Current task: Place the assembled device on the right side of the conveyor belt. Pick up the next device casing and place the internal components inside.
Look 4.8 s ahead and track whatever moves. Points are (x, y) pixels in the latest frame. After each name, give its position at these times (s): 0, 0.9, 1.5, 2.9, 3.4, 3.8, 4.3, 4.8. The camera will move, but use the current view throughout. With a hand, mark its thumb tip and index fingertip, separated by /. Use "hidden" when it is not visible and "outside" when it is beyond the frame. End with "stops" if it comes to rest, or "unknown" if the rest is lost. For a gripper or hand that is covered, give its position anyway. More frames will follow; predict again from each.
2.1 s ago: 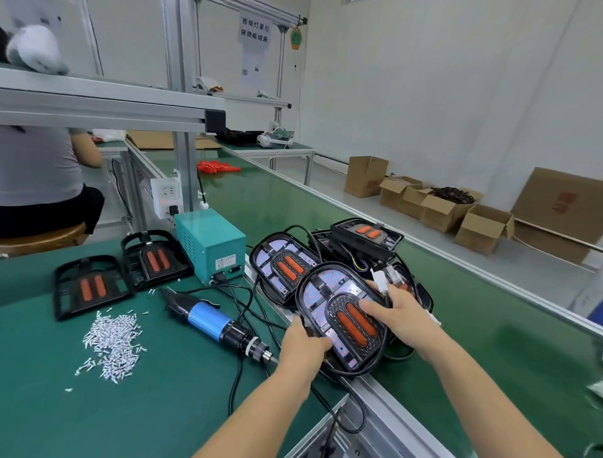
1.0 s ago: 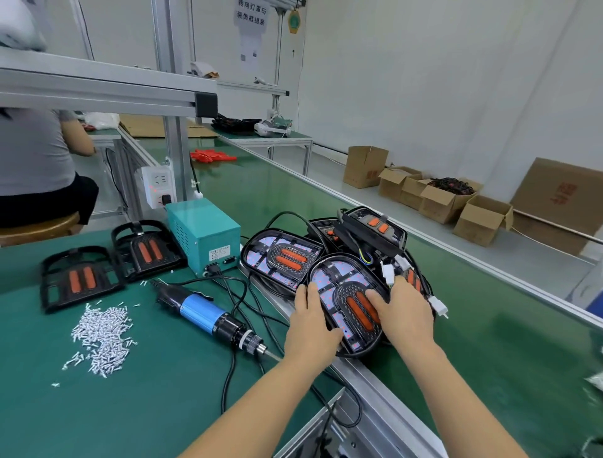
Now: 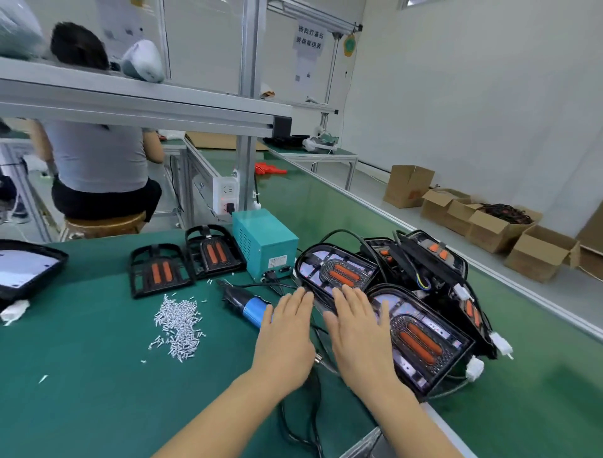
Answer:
black casing with white LED board and cord: (26, 266) (26, 266) outside outside outside outside (10, 417) (34, 392)
left hand: (298, 324)/(306, 279) (52, 369)/(61, 308) outside outside outside outside outside outside
right hand: (328, 306)/(336, 278) (80, 365)/(100, 320) (10, 356)/(34, 316) outside outside outside (12, 402)/(15, 399) (45, 367)/(28, 369)

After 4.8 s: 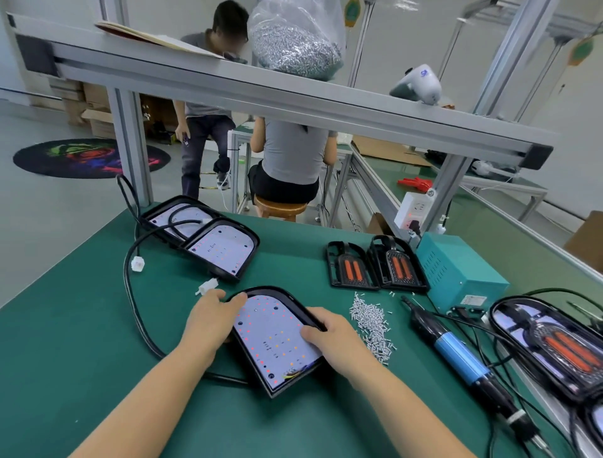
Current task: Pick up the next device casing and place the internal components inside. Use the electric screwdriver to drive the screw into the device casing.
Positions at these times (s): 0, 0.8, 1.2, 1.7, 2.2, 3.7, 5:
black casing with white LED board and cord: (275, 338) (276, 341) (271, 347) (267, 359) (280, 362) (316, 365) (316, 365)
black insert frame with orange strips: (351, 266) (348, 252) (296, 284) (278, 349) (285, 353) (319, 359) (319, 359)
blue and black electric screwdriver: (461, 358) (461, 358) (461, 358) (461, 358) (461, 358) (450, 349) (452, 270)
left hand: (240, 297)/(227, 303) (232, 300)/(223, 317) (234, 296)/(249, 301) (232, 288)/(260, 301) (241, 314)/(256, 306) (356, 330)/(357, 329) (341, 303)/(346, 299)
right hand: (300, 328)/(290, 324) (341, 265)/(362, 256) (288, 310)/(307, 294) (274, 376)/(289, 327) (280, 379)/(294, 335) (448, 365)/(454, 349) (427, 261)/(439, 263)

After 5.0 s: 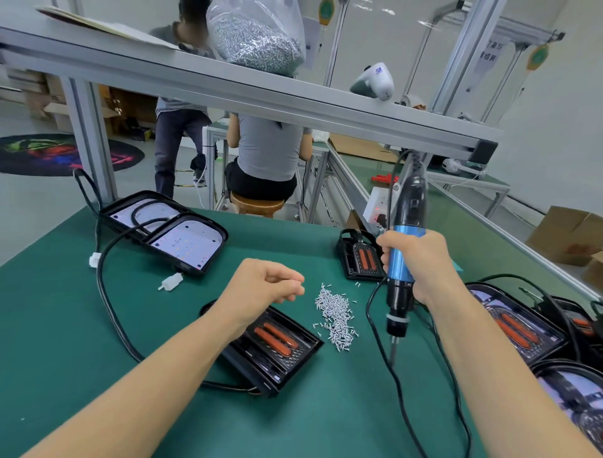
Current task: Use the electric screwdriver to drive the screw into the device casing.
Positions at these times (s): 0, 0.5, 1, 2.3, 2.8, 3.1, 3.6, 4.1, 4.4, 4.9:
blue and black electric screwdriver: (405, 253) (410, 245) (399, 233) (408, 240) (408, 239) (410, 241) (405, 242) (396, 243) (396, 241) (395, 251)
left hand: (298, 287)/(302, 283) (301, 296)/(305, 301) (367, 350)/(367, 354) (291, 291)/(295, 293) (290, 293)/(296, 298) (289, 291)/(295, 297) (289, 291)/(296, 296) (285, 280)/(289, 293) (283, 285)/(291, 296) (218, 283)/(203, 293)
right hand: (378, 245)/(388, 246) (389, 220)/(404, 223) (371, 219)/(383, 215) (408, 207)/(418, 194) (405, 206)/(414, 191) (408, 206)/(416, 190) (401, 209)/(412, 190) (393, 213)/(408, 191) (390, 214)/(409, 185) (389, 225)/(409, 198)

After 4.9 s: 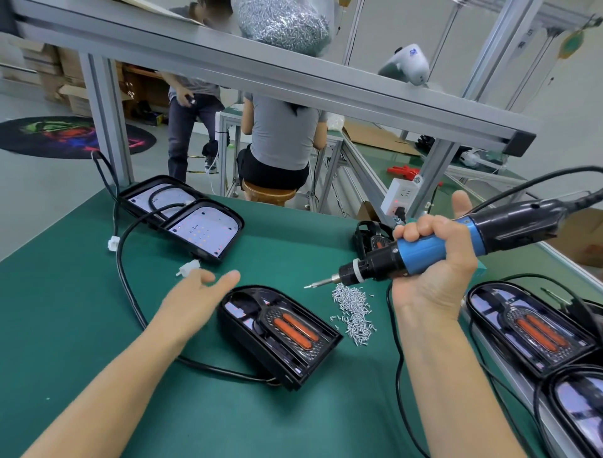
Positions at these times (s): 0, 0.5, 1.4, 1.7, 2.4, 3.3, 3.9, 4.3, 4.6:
black insert frame with orange strips: (290, 329) (290, 335) (296, 340) (288, 334) (290, 328) stops
blue and black electric screwdriver: (436, 247) (389, 246) (370, 241) (379, 243) (395, 239) (411, 240) (420, 234) (421, 236) (423, 238)
small silver screw: (308, 287) (291, 292) (281, 295) (288, 292) (281, 284) (283, 277) (284, 273) stops
left hand: (237, 272)/(221, 281) (255, 316)/(245, 287) (263, 315)/(261, 282) (249, 319)/(246, 294) (285, 287)/(290, 284) (273, 276)/(281, 274) (278, 278)/(287, 271) (283, 275)/(290, 266) (285, 275)/(290, 268)
right hand: (423, 219)/(444, 192) (373, 221)/(398, 192) (355, 218)/(378, 186) (363, 218)/(387, 189) (381, 212)/(402, 184) (400, 211)/(416, 189) (409, 205)/(426, 183) (412, 206)/(429, 184) (415, 208)/(432, 185)

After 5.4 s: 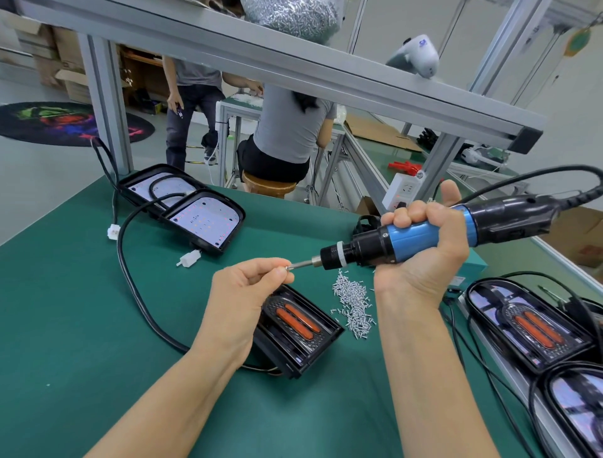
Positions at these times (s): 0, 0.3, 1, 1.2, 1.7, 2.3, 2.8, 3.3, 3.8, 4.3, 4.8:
black casing with white LED board and cord: (287, 329) (287, 329) (288, 332) (291, 334) (291, 334) (289, 332) (288, 334) (290, 332) (275, 319) (285, 313) (285, 313)
black insert frame with orange strips: (295, 320) (295, 320) (294, 331) (298, 334) (298, 336) (297, 334) (296, 334) (299, 332) (279, 317) (301, 315) (301, 315)
blue and black electric screwdriver: (429, 234) (428, 237) (381, 249) (378, 245) (369, 245) (342, 234) (341, 239) (345, 244) (445, 260) (496, 303) (515, 319)
small silver screw: (287, 268) (289, 269) (282, 290) (281, 288) (278, 289) (275, 288) (275, 289) (279, 289) hidden hidden hidden
left hand: (283, 273)/(291, 267) (283, 270)/(294, 264) (280, 301)/(266, 291) (283, 306)/(268, 286) (285, 305)/(267, 284) (281, 303)/(262, 283) (279, 302)/(263, 284) (279, 300)/(268, 287) (256, 293)/(249, 288) (354, 288)/(365, 288) (340, 314)/(354, 323)
right hand: (420, 206)/(435, 182) (420, 208)/(438, 183) (370, 227)/(391, 198) (367, 221)/(389, 192) (357, 223)/(378, 193) (321, 211)/(341, 197) (316, 225)/(334, 218) (322, 226)/(344, 204) (431, 231)/(456, 225) (486, 268)/(518, 267) (503, 285)/(537, 283)

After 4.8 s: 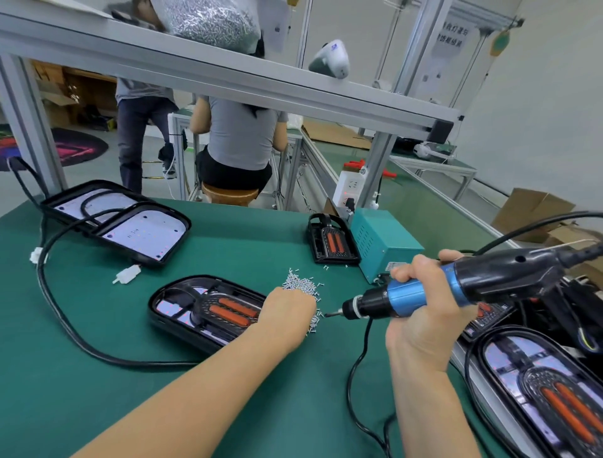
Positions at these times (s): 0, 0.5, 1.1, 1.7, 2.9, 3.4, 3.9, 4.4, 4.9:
blue and black electric screwdriver: (424, 291) (419, 291) (412, 271) (364, 261) (352, 260) (387, 275) (422, 291) (420, 269) (418, 264)
small silver screw: hidden hidden hidden hidden hidden hidden (303, 296) (289, 286) (287, 286)
left hand: (287, 310)/(300, 318) (293, 314)/(301, 320) (269, 295)/(272, 287) (236, 297)/(243, 290) (249, 283)/(258, 282) (284, 293)/(294, 298) (301, 297)/(305, 296) (289, 287)/(290, 289) (257, 262)/(258, 270)
right hand: (412, 261)/(439, 256) (407, 261)/(433, 256) (400, 241)/(426, 235) (350, 231)/(371, 223) (338, 230)/(359, 223) unknown

